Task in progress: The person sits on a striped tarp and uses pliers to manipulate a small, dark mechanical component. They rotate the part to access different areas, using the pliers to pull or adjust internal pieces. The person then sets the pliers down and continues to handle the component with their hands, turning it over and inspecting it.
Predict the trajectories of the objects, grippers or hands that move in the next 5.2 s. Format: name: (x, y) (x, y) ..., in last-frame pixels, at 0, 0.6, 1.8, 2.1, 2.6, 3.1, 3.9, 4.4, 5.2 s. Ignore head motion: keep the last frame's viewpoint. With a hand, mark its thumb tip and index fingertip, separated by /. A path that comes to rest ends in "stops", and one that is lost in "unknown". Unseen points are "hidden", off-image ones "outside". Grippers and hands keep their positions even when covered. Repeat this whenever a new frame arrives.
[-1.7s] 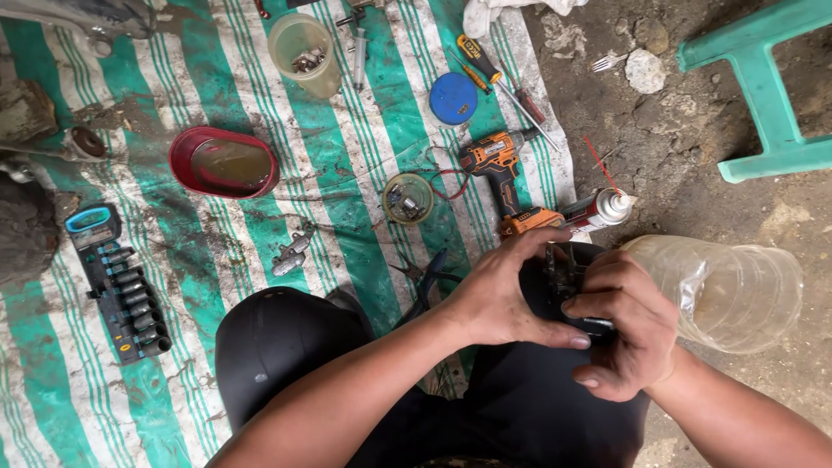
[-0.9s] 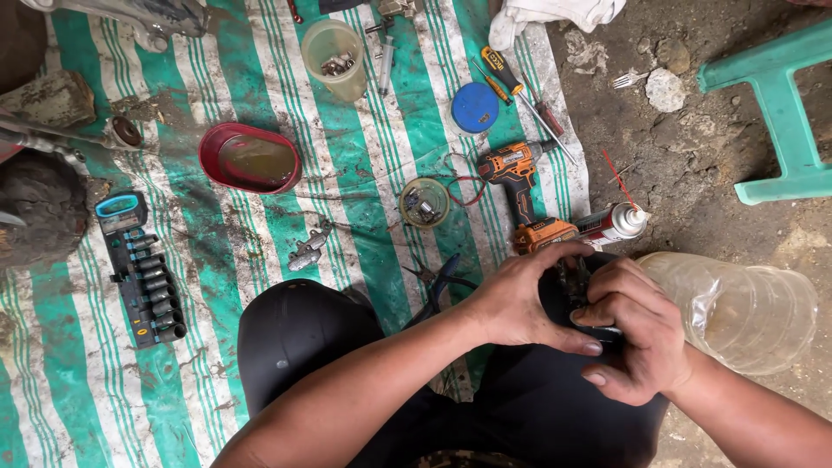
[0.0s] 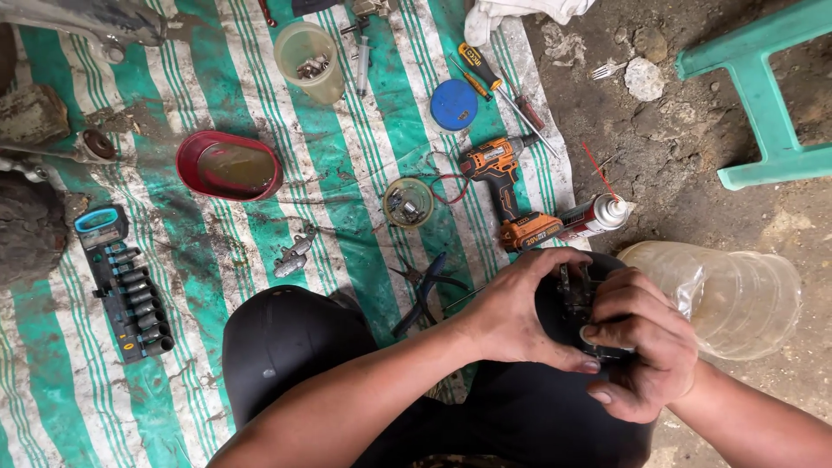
black metal brake master cylinder: (582, 309) (585, 309) (572, 308) (555, 294) (486, 219) (487, 192) (499, 199) (423, 162) (418, 227)
left hand: (581, 364)/(582, 261) (590, 368)/(594, 264) (578, 362)/(579, 265) (558, 345)/(560, 237) (482, 260)/(473, 193) (475, 249)/(470, 145) (473, 241)/(487, 157) (396, 214)/(403, 101) (317, 175)/(444, 137)
right hand: (586, 385)/(590, 342) (595, 381)/(596, 343) (584, 370)/(588, 338) (566, 382)/(555, 312) (512, 227)/(479, 200) (505, 198)/(491, 179) (506, 215)/(492, 178) (552, 198)/(491, 210) (598, 409)/(630, 428)

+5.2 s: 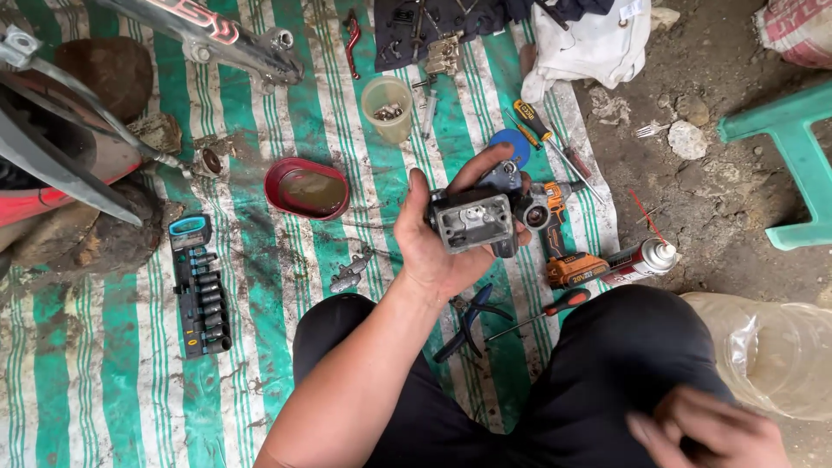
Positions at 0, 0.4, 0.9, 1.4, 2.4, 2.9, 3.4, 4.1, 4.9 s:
black metal brake master cylinder: (481, 216) (493, 222) (554, 318) (615, 342) (615, 340) (606, 335) (592, 337) (614, 354) (609, 351)
left hand: (405, 167)/(508, 145) (425, 172)/(518, 151) (560, 277)/(588, 255) (604, 389)/(604, 277) (606, 389)/(610, 290) (600, 383)/(605, 288) (595, 399)/(596, 299) (619, 411)/(637, 308) (613, 415)/(630, 310)
right hand: (638, 423)/(672, 443) (578, 406)/(582, 366) (511, 374)/(521, 254) (666, 449)/(626, 342) (644, 428)/(621, 361) (634, 422)/(610, 348) (616, 441)/(600, 370) outside/(625, 386) (606, 460)/(609, 391)

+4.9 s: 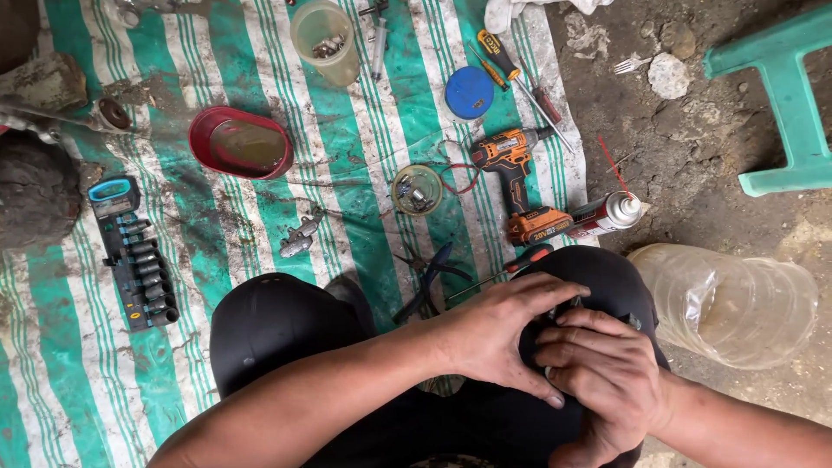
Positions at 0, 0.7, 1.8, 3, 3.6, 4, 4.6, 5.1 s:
left hand: (552, 403)/(582, 290) (555, 407)/(587, 289) (560, 398)/(595, 271) (569, 396)/(598, 310) (565, 393)/(591, 314) (564, 391)/(593, 293) (561, 394)/(586, 302) (562, 395)/(587, 298)
right hand: (537, 458)/(549, 381) (542, 450)/(559, 384) (549, 447)/(559, 383) (554, 436)/(566, 387) (549, 431)/(563, 383) (554, 426)/(569, 373) (568, 434)/(569, 369) (548, 425)/(557, 377)

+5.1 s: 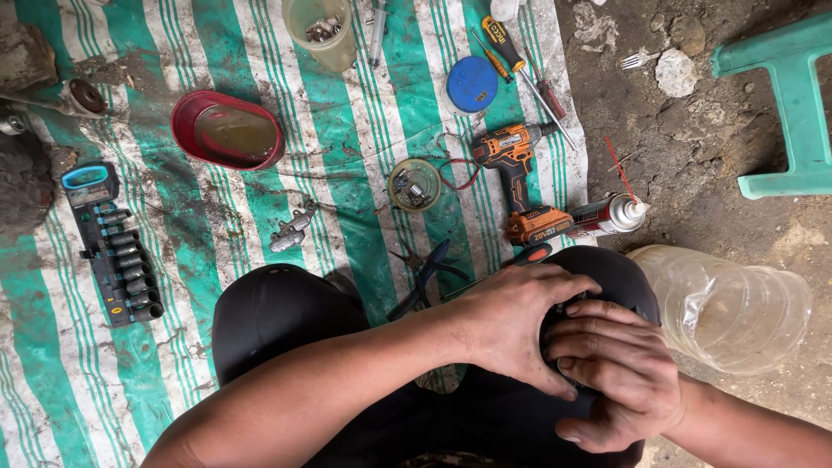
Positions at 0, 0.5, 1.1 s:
left hand: (565, 392)/(591, 293) (560, 390)/(576, 302) (570, 392)/(581, 308)

